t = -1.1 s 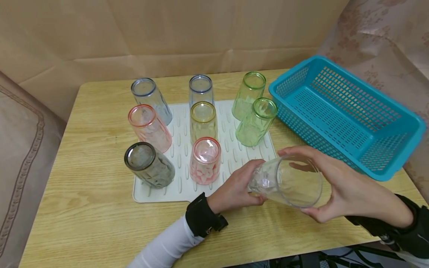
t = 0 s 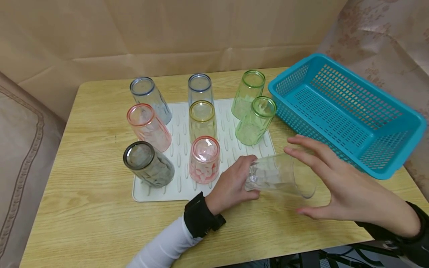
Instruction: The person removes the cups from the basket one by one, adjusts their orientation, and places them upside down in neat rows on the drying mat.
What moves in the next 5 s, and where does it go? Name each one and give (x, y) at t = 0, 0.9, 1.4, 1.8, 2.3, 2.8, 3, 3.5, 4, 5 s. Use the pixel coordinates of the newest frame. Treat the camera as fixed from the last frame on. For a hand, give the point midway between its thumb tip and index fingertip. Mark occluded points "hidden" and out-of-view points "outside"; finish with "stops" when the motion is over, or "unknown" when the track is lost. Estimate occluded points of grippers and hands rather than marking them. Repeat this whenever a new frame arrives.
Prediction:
clear colorless plastic cup: (280, 176) (282, 178) (285, 181) (289, 181) (287, 181) (286, 179) (285, 178) (278, 175) (273, 172) (254, 162)
left hand: (258, 176) (259, 179) (256, 179) (257, 182) (260, 184) (262, 180) (261, 179) (263, 181) (264, 179) (262, 163)
right hand: (292, 180) (289, 182) (299, 184) (306, 186) (304, 188) (301, 182) (302, 180) (295, 176) stops

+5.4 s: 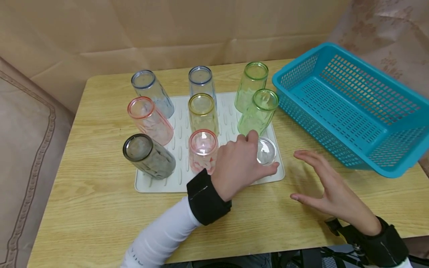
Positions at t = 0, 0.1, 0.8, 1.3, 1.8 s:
clear colorless plastic cup: (259, 154) (261, 153) (269, 150) stops
left hand: (264, 157) (267, 155) (275, 144) (276, 140) unknown

